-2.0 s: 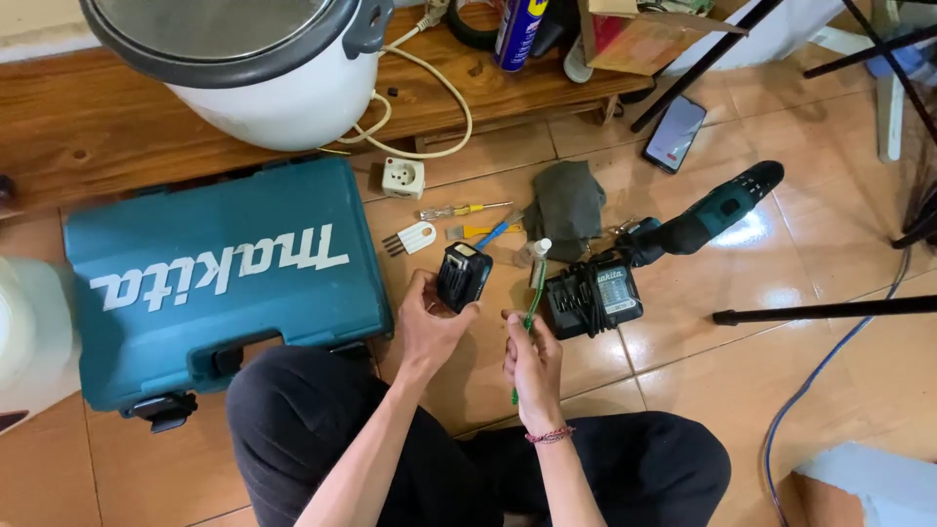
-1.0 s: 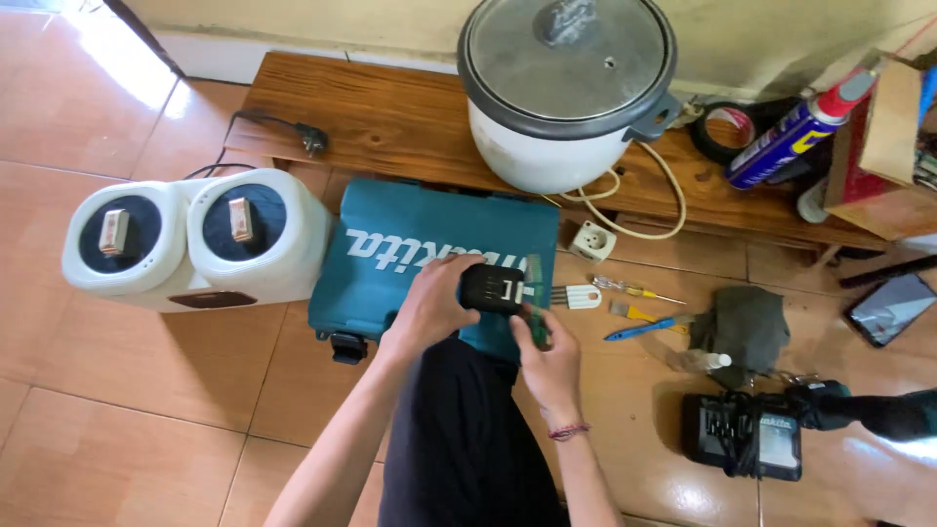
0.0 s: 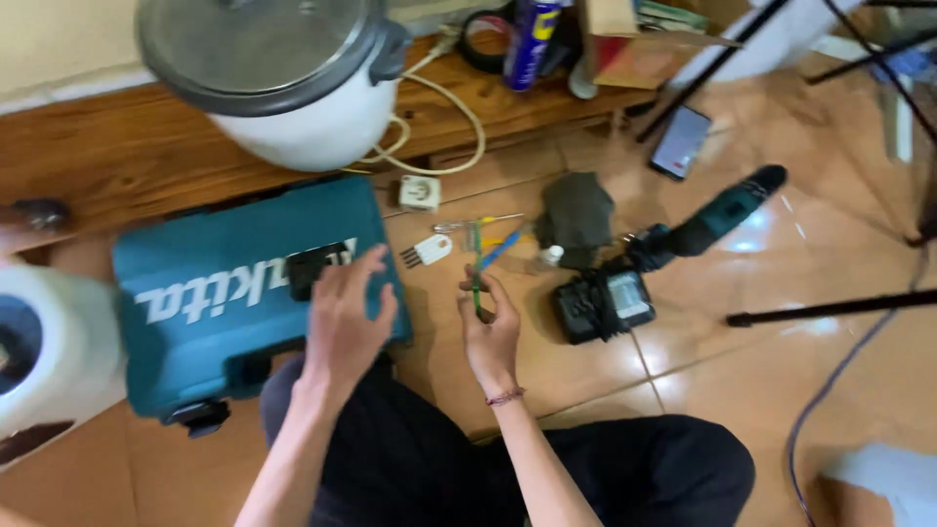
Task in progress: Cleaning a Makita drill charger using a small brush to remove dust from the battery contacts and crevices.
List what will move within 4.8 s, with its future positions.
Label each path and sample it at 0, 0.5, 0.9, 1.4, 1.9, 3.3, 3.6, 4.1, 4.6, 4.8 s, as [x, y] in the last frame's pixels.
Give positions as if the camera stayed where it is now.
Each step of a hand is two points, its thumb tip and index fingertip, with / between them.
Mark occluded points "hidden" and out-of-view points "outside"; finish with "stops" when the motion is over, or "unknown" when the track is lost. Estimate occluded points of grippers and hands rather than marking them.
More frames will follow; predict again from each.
green toothbrush: [477, 272] [655, 329] [666, 332] [655, 352] [628, 349] [561, 329] [551, 336] [523, 346] [527, 351] [584, 330]
black Makita charger with wrapped cord: [603, 303] [603, 303] [605, 307] [588, 323] [573, 307] [487, 287] stops
left hand: [385, 288]/[387, 249] [567, 346]/[579, 282] [580, 355]/[568, 282] [564, 366]/[568, 285] [541, 341]/[514, 250] [461, 289]/[484, 282] [459, 287]/[488, 279] [443, 280]/[477, 276] [446, 282]/[477, 278] [469, 297]/[476, 285]
right hand: [465, 293]/[468, 271] [625, 334]/[632, 334] [628, 314]/[642, 332] [632, 325]/[641, 353] [619, 338]/[604, 345] [568, 340]/[541, 337] [553, 350]/[550, 325] [543, 371]/[533, 349] [545, 375]/[534, 351] [559, 343]/[562, 317]

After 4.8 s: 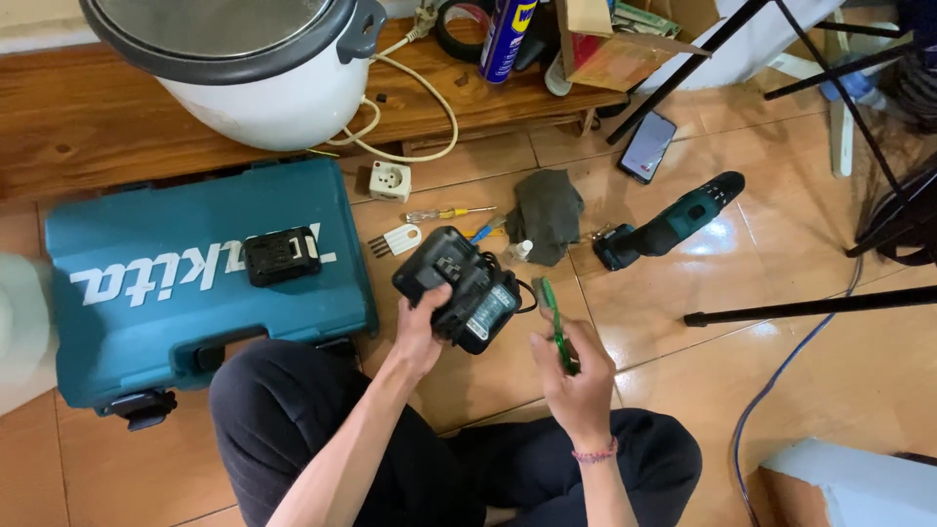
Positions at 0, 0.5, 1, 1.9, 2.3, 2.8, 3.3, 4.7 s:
green toothbrush: [558, 328] [526, 315] [514, 324] [505, 319] [510, 301] [515, 294] [519, 305] [569, 304]
black Makita charger with wrapped cord: [458, 288] [476, 306] [464, 309] [457, 286] [458, 285] [450, 273] [455, 283] [484, 300]
left hand: [442, 293]/[449, 281] [481, 324]/[478, 302] [454, 309]/[455, 288] [428, 288]/[453, 289] [446, 278]/[438, 281] [429, 281]/[422, 284] [439, 283]/[432, 282] [490, 326]/[464, 297]
right hand: [533, 340]/[537, 314] [529, 329]/[507, 303] [522, 346]/[511, 331] [439, 331]/[509, 313] [451, 331]/[521, 286] [490, 328]/[509, 275] [467, 331]/[512, 287] [554, 287]/[562, 288]

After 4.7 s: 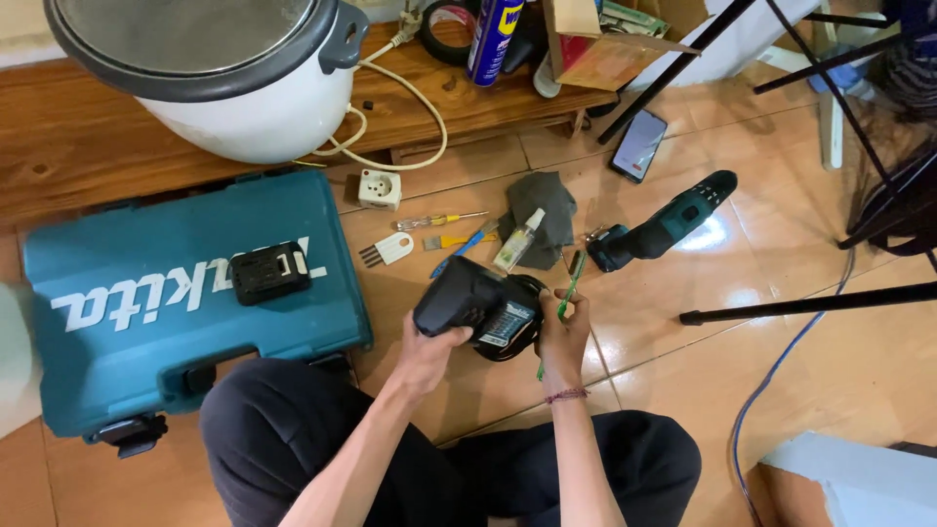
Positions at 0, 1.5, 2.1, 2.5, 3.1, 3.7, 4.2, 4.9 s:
green toothbrush: [564, 307] [559, 300] [554, 240] [554, 229] [570, 298] [565, 330] [543, 331] [511, 315]
black Makita charger with wrapped cord: [477, 306] [459, 307] [453, 307] [451, 303] [449, 301] [445, 304] [451, 309] [453, 306]
small clear spray bottle: [518, 242] [518, 242] [518, 242] [531, 223] [554, 292] [546, 355] [500, 365] [491, 345]
left hand: [483, 332]/[457, 303] [442, 294]/[431, 296] [433, 299]/[423, 305] [438, 296]/[427, 307] [440, 288]/[432, 300] [434, 291]/[424, 296] [437, 301]/[433, 302] [435, 301]/[438, 304]
right hand: [548, 291]/[556, 291] [540, 304]/[533, 315] [517, 254]/[540, 260] [510, 246]/[537, 247] [559, 301]/[565, 291] [557, 354]/[565, 332] [497, 362]/[528, 344] [489, 344]/[505, 341]

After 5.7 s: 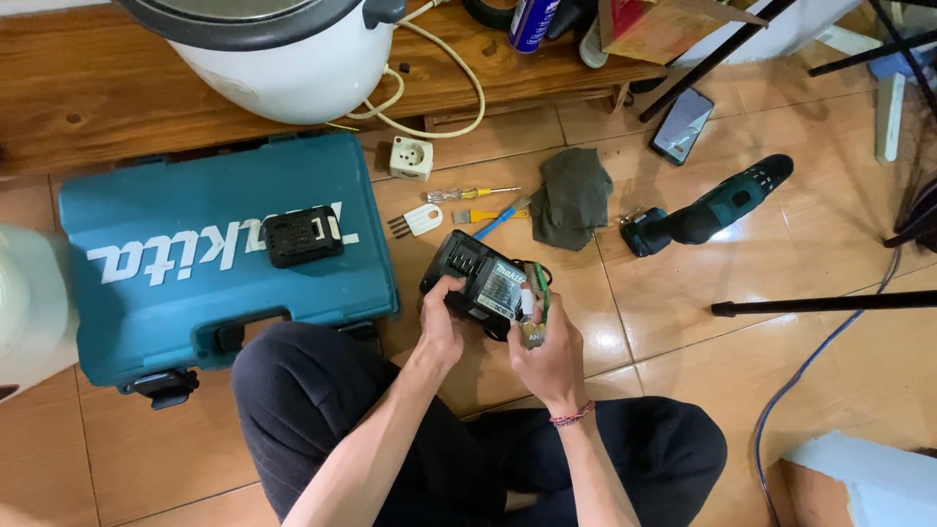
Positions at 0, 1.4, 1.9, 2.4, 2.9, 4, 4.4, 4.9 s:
green toothbrush: [543, 294] [532, 305] [531, 305] [552, 304] [632, 310] [531, 323] [515, 321] [510, 297]
small clear spray bottle: [530, 318] [531, 322] [530, 322] [537, 318] [611, 295] [602, 304] stops
left hand: [462, 274]/[467, 276] [463, 274]/[464, 279] [464, 278]/[461, 278] [461, 278]/[462, 278] [460, 281]/[458, 276] [457, 268]/[463, 271] [447, 273]/[465, 273] [441, 261]/[464, 268]
right hand: [516, 326]/[534, 325] [519, 321]/[530, 284] [518, 320]/[527, 285] [512, 318]/[535, 313] [585, 292]/[601, 290] [527, 337]/[526, 329] [515, 347]/[520, 325] [507, 318]/[507, 302]

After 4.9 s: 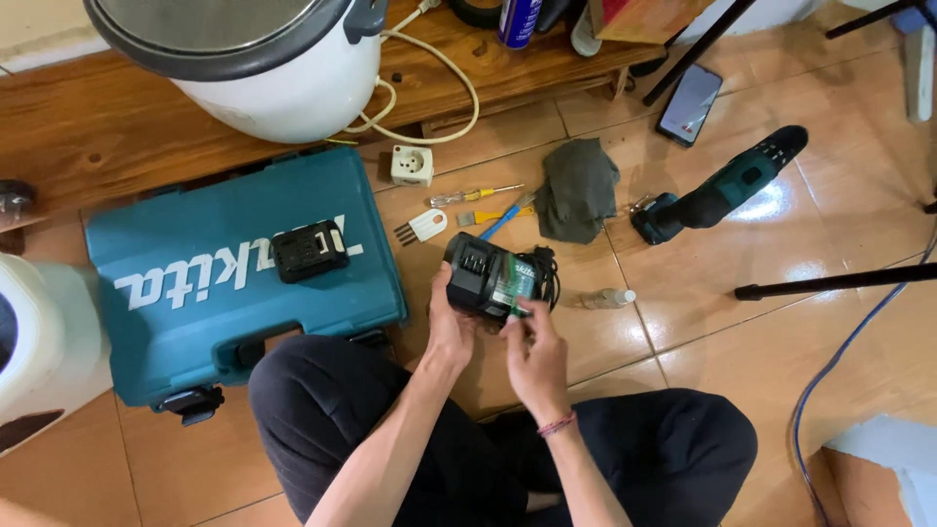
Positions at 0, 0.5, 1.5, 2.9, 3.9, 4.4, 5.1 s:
green toothbrush: [514, 297] [510, 297] [491, 316] [485, 309] [501, 314] [509, 313] [510, 333]
left hand: [445, 265]/[470, 271] [440, 271]/[465, 273] [448, 273]/[466, 273] [449, 276]/[466, 277] [450, 273]/[465, 275] [458, 276]/[471, 276] [464, 277]/[475, 275]
right hand: [511, 319]/[512, 303] [508, 323]/[510, 304] [491, 347]/[493, 322] [487, 343]/[487, 315] [501, 345]/[505, 318] [510, 347]/[512, 317] [506, 357]/[509, 329]

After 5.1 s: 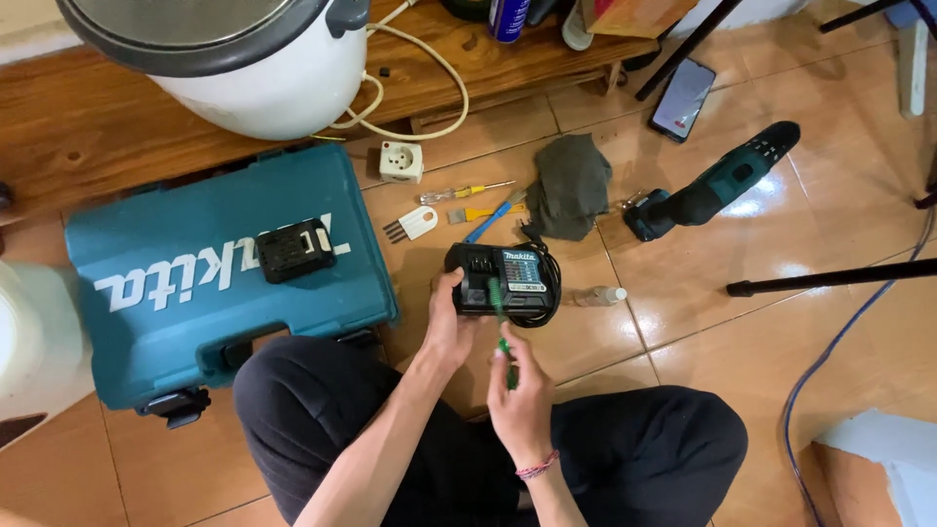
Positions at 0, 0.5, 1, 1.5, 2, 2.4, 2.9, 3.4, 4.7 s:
green toothbrush: [502, 332] [505, 339] [493, 329] [499, 337] [500, 338] [497, 331] [501, 321] [490, 331] [518, 316]
right hand: [497, 357]/[501, 328] [500, 360]/[503, 340] [491, 358]/[494, 330] [498, 366]/[500, 339] [499, 368]/[500, 339] [492, 360]/[496, 331] [498, 352]/[501, 322] [491, 357]/[492, 330] [516, 346]/[518, 317]

